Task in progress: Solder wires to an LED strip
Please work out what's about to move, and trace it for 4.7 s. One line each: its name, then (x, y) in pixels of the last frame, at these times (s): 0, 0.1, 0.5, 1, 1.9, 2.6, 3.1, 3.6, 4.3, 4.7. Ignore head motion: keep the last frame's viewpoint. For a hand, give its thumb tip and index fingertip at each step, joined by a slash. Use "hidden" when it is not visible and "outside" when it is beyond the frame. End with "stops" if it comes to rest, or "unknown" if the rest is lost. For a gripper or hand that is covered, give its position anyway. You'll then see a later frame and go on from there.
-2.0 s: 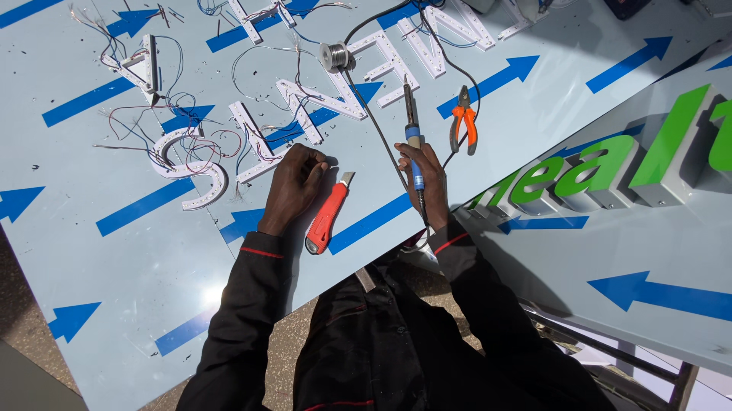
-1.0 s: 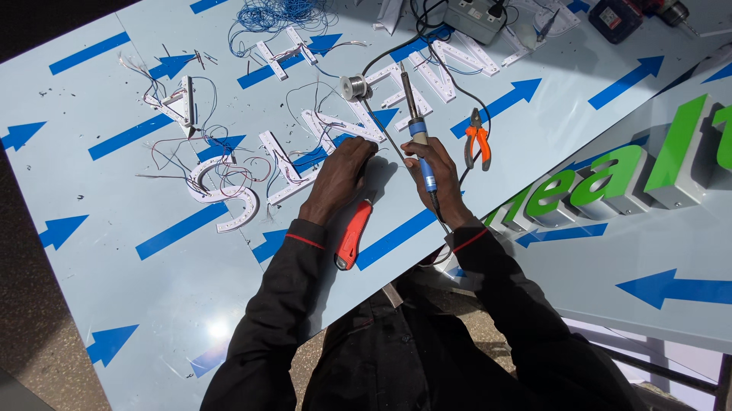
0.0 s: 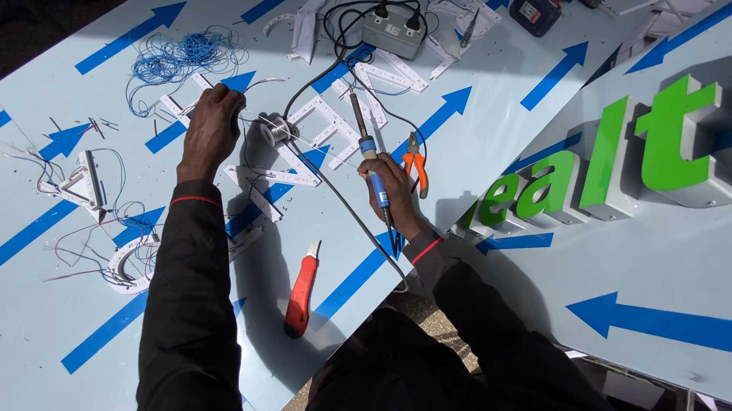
blue-handled soldering iron: (368, 148) (372, 146) (388, 125) (366, 99) (434, 28) (450, 26) (442, 27) (459, 18) (438, 17) (434, 16)
grey power socket box: (393, 31) (393, 31) (393, 31) (393, 31) (395, 31) (399, 17) (397, 17) outside outside hidden
strand of solder wire: (254, 120) (265, 111) (314, 87) (351, 125) hidden hidden hidden hidden hidden (354, 91)
left hand: (241, 106)/(246, 107) (241, 94)/(246, 95) (286, 111)/(300, 57) (341, 135)/(347, 129) (374, 54)/(390, 20) (382, 38)/outside (385, 44)/outside outside (350, 85)/(357, 76) (354, 99)/(356, 87)
right hand: (367, 170)/(361, 173) (370, 167)/(364, 168) (378, 149)/(379, 138) (366, 122)/(359, 119) (413, 51)/(419, 41) (426, 45)/(433, 37) (422, 47)/(424, 41) (435, 40)/(441, 27) (406, 49)/(419, 31) (405, 48)/(417, 31)

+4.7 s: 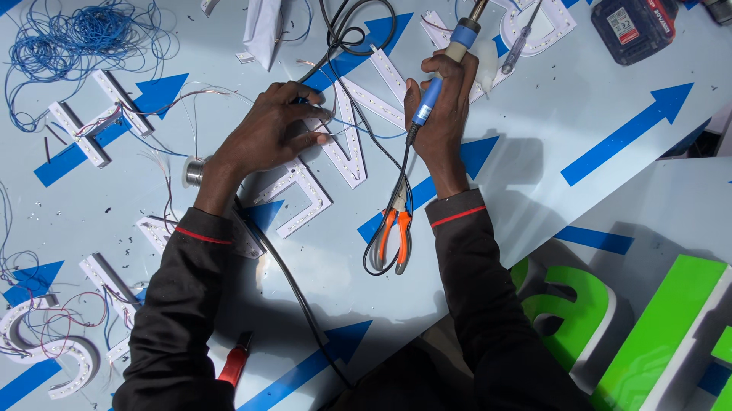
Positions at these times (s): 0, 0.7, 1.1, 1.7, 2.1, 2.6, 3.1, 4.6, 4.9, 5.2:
blue-handled soldering iron: (462, 38) (500, 32) (511, 38) (550, 51) (449, 59) (461, 89) (462, 86) (466, 82) (468, 80) (450, 82)
spool of solder wire: (196, 172) (196, 172) (196, 172) (197, 179) (198, 183) (195, 185) (213, 191) stops
strand of solder wire: (326, 128) (337, 120) (344, 115) hidden hidden hidden (353, 130) hidden hidden hidden
left hand: (324, 142)/(330, 119) (293, 95)/(296, 74) (342, 103)/(344, 84) (232, 133)/(239, 128) (225, 190)/(219, 161) (226, 193)/(219, 152) (329, 143)/(358, 124) (349, 80)/(358, 81) (291, 96)/(292, 96) (236, 138)/(246, 136)
right hand: (409, 76)/(429, 61) (448, 61)/(468, 51) (548, 73)/(528, 29) (593, 91)/(568, 38) (482, 71)/(464, 43) (493, 98)/(475, 92) (496, 97)/(476, 94) (502, 92)/(481, 87) (502, 91)/(481, 85) (488, 93)/(466, 86)

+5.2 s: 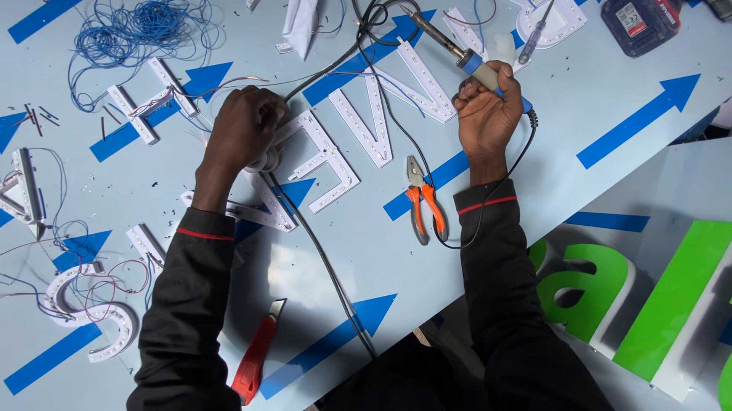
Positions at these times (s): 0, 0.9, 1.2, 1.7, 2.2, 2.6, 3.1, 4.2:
blue-handled soldering iron: (472, 65) (453, 71) (456, 68) (394, 84) (399, 92) (474, 91) (427, 150) (415, 162)
strand of solder wire: hidden hidden hidden (369, 108) (381, 118) (309, 96) (341, 112) (299, 135)
left hand: (275, 118)/(284, 116) (323, 73)/(327, 63) (311, 67)/(318, 67) (349, 120)/(366, 110) (371, 115)/(382, 119) (299, 91)/(301, 94) (334, 93)/(332, 103) (291, 138)/(292, 136)
right hand: (508, 73)/(487, 70) (486, 76)/(470, 72) (493, 74)/(475, 69) (389, 119)/(381, 104) (395, 118)/(394, 120) (465, 127)/(456, 121) (446, 181)/(436, 149) (421, 180)/(427, 166)

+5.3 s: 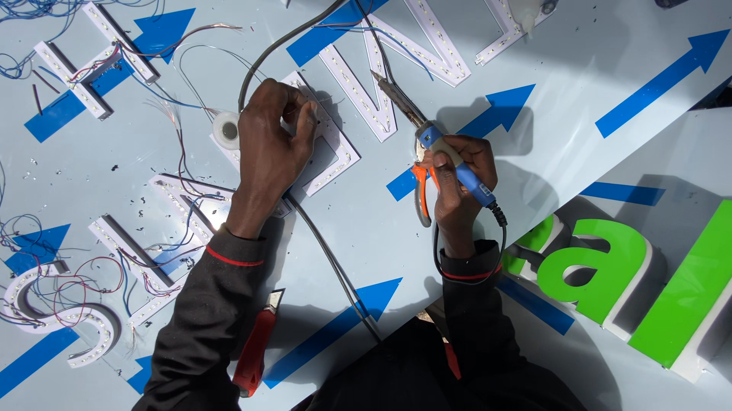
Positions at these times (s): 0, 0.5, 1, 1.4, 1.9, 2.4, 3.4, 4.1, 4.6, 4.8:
blue-handled soldering iron: (432, 139) (390, 158) (392, 159) (391, 162) (388, 162) (390, 162) (385, 166) stops
left hand: (308, 101)/(304, 109) (301, 126)/(300, 128) (306, 122)/(304, 128) (304, 124)/(302, 129) (303, 123)/(302, 128) (304, 123)/(302, 128) (304, 121)/(302, 128) (307, 114)/(303, 121) stops
right hand: (441, 157)/(447, 143) (401, 173)/(410, 152) (408, 174)/(411, 159) (406, 176)/(410, 161) (403, 178)/(409, 163) (407, 177)/(411, 162) (394, 185)/(404, 166) stops

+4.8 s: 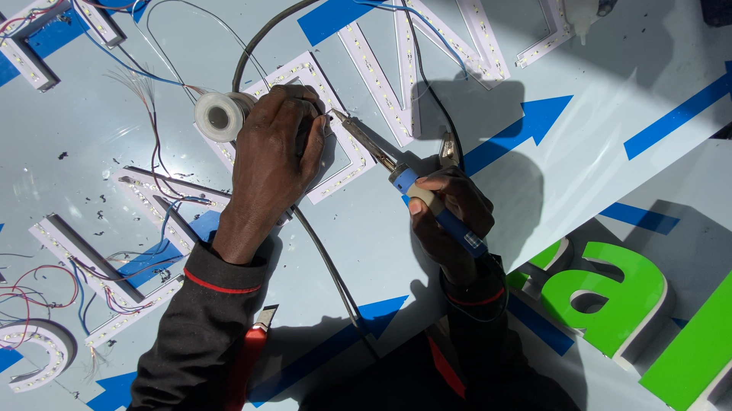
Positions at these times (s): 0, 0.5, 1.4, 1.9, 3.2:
left hand: (329, 110)/(318, 115) (320, 117)/(314, 120) (315, 117)/(319, 115) (312, 124)/(320, 123) (320, 124)/(330, 117)
right hand: (420, 203)/(425, 183) (431, 202)/(436, 182) (443, 204)/(446, 182) (439, 200)/(440, 180) (438, 197)/(434, 179)

